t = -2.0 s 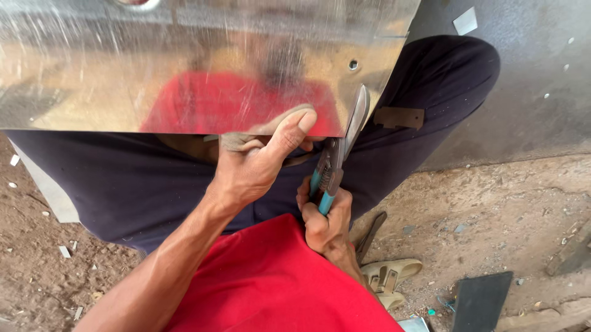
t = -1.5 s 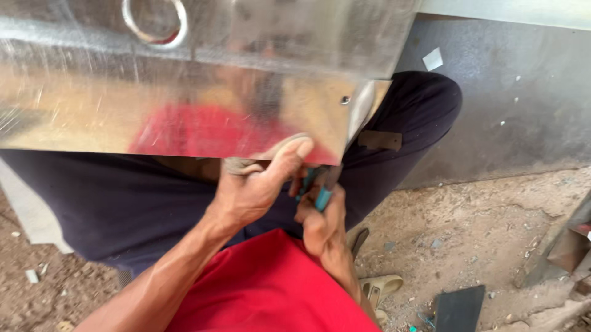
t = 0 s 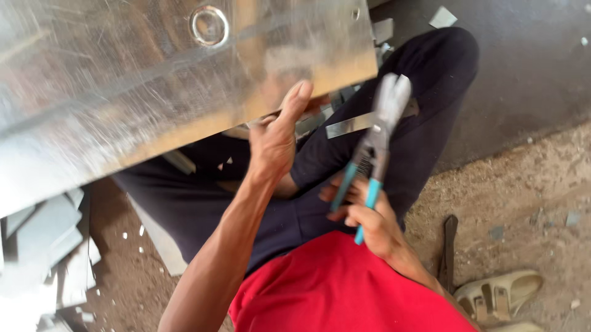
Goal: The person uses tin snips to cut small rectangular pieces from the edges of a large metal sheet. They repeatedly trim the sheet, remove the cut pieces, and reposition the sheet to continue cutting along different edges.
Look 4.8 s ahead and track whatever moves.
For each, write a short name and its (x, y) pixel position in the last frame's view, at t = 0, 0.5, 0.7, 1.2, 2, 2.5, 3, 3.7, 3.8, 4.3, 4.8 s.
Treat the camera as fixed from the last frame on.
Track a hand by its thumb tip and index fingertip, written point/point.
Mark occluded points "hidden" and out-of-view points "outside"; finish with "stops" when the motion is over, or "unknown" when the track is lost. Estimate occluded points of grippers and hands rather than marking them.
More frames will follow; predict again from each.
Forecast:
large shiny metal sheet: (171, 78) (202, 64) (199, 63) (162, 124) (164, 133) (163, 136) (141, 125) (195, 97) (197, 96) (188, 108) (182, 123)
tin snips with teal handles: (375, 148) (343, 119) (341, 117) (376, 188) (293, 134) (296, 143) (378, 153) (353, 136) (360, 134) (334, 145) (339, 123)
narrow metal strip: hidden hidden hidden hidden hidden (198, 185) (241, 162) hidden hidden hidden hidden
left hand: (299, 97)/(304, 88) (335, 76)/(337, 72) (334, 70)/(334, 65) (211, 146)/(220, 143) (193, 175)/(180, 153) (200, 187)/(202, 174) (225, 142)/(234, 135) (279, 104)/(287, 94) (204, 119)/(222, 106) (196, 123)/(222, 117) (204, 122)/(223, 108)
right hand: (352, 211)/(335, 183) (321, 178)/(312, 170) (319, 175)/(310, 173) (393, 221)/(372, 197) (324, 156)/(327, 149) (333, 169)/(335, 161) (390, 208)/(371, 190) (349, 191)/(338, 190) (356, 193)/(344, 188) (367, 197)/(348, 182) (373, 159)/(371, 157)

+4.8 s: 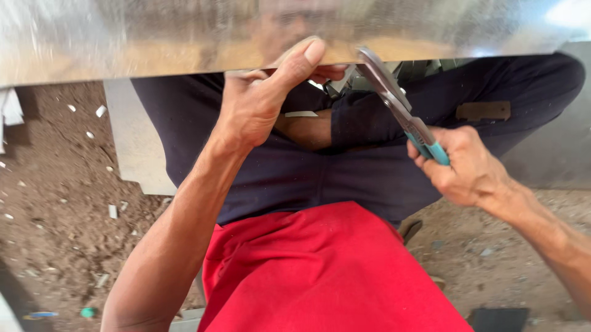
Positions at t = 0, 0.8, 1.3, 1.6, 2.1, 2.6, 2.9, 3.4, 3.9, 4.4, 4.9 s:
large shiny metal sheet: (268, 35) (216, 11) (204, 12) (171, 27) (79, 97) (80, 104) (90, 98) (85, 92) (70, 74) (79, 52) (54, 31)
tin snips with teal handles: (404, 113) (430, 122) (459, 155) (392, 125) (310, 166) (235, 118) (273, 94) (285, 116) (367, 63) (357, 188) (362, 203)
left hand: (313, 52)/(324, 41) (406, 54)/(405, 39) (421, 58)/(414, 41) (136, 135)/(142, 107) (127, 95)/(154, 84) (143, 106)/(168, 81) (147, 97)/(175, 75) (271, 73)/(281, 46) (265, 8)/outside (314, 24)/(313, 27) (345, 108)/(302, 15)
right hand: (427, 164)/(418, 159) (354, 164)/(353, 160) (401, 194)/(392, 183) (372, 172)/(365, 166) (344, 185)/(332, 180) (318, 151)/(300, 131) (349, 120)/(346, 113) (294, 187)/(286, 174) (411, 118)/(417, 109) (381, 205)/(398, 200) (287, 106)/(284, 94)

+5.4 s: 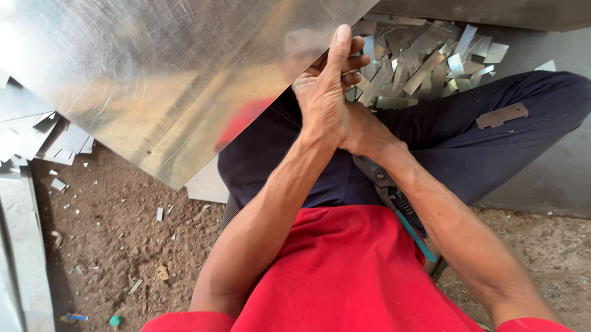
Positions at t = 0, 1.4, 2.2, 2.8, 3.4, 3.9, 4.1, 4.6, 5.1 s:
large shiny metal sheet: (166, 69) (183, 69) (281, 35) (270, 18) (282, 16) (280, 29) (267, 28) (272, 20) (286, 22)
dark metal scribing tool: hidden hidden (461, 93) (475, 90) (489, 86) (407, 141) (450, 83) hidden hidden
left hand: (342, 35)/(349, 36) (128, 152)/(127, 158) (357, 115)/(358, 119) (359, 112)/(357, 110) (362, 110)/(360, 113) (363, 113)/(360, 116) (358, 129)/(357, 130) (354, 126)/(351, 128) (274, 86)/(276, 100)
right hand: (325, 131)/(329, 119) (384, 100)/(398, 85) (455, 106)/(465, 95) (434, 115)/(423, 111) (482, 120)/(471, 106) (437, 113)/(434, 110) (457, 90)/(461, 88) (444, 114)/(431, 107) (430, 242)/(441, 217)

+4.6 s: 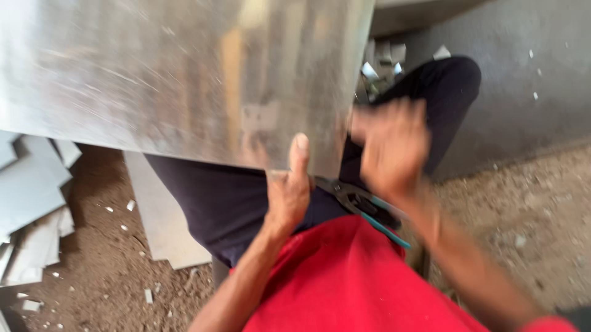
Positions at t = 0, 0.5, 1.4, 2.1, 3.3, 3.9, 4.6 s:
large shiny metal sheet: (194, 74) (202, 74) (276, 66) (294, 56) (159, 93) (158, 95) (171, 73)
tin snips with teal handles: (358, 205) (358, 205) (446, 138) (431, 105) (167, 197) (155, 186) (142, 145)
left hand: (298, 140)/(301, 141) (211, 130)/(218, 141) (372, 105)/(375, 105) (380, 98)/(389, 101) (174, 169)/(182, 163) (173, 165)/(184, 168) (213, 153)/(222, 158)
right hand: (359, 109)/(345, 106) (412, 219)/(414, 194) (410, 230)/(386, 204) (400, 209)/(383, 192) (303, 187)/(277, 173) (288, 177)/(278, 175) (295, 161)/(294, 159)

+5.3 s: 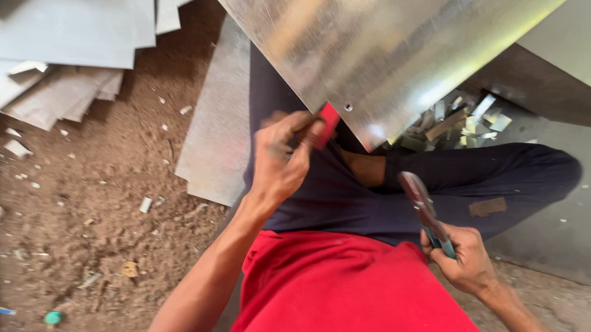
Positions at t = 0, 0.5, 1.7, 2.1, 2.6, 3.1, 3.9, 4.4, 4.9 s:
large shiny metal sheet: (379, 51) (316, 58) (437, 59) (508, 79) (491, 78) (435, 59) (314, 57) (307, 64) (311, 68)
tin snips with teal handles: (427, 214) (360, 166) (517, 204) (551, 197) (548, 195) (500, 199) (397, 101) (385, 117) (388, 103)
left hand: (323, 123)/(318, 116) (254, 130)/(262, 122) (504, 151)/(496, 144) (536, 152)/(526, 148) (514, 162)/(505, 156) (440, 145)/(437, 129) (313, 93)/(322, 86) (323, 89)/(328, 82) (327, 91)/(329, 86)
right hand: (429, 244)/(422, 242) (412, 208)/(383, 187) (436, 265)/(417, 226) (438, 252)/(436, 208) (440, 237)/(430, 220) (431, 242)/(422, 225) (451, 143)/(428, 132) (414, 180)/(390, 158) (416, 150)/(407, 145)

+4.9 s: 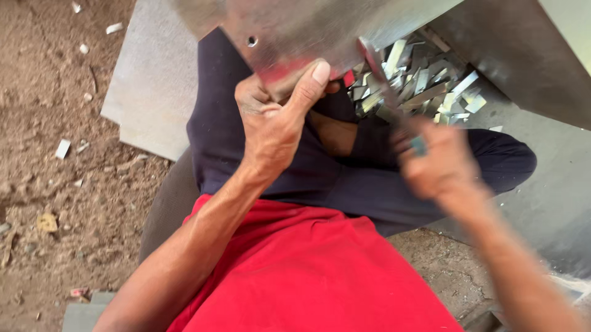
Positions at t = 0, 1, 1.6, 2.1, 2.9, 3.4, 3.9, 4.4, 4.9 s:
large shiny metal sheet: (305, 32) (330, 35) (352, 30) (337, 27) outside outside hidden hidden hidden
tin snips with teal handles: (392, 100) (367, 130) (347, 133) (357, 139) (431, 277) outside stops
left hand: (323, 73)/(326, 65) (341, 78)/(340, 72) (302, 82)/(299, 74) (329, 88)/(315, 76) (385, 107)/(366, 88) (138, 77)/(185, 53) unknown
right hand: (399, 148)/(390, 139) (363, 203)/(348, 177) (365, 189)/(348, 167) (371, 186)/(364, 178) (406, 258)/(423, 237) (321, 183)/(294, 184) outside (498, 196)/(486, 183) (312, 25)/outside

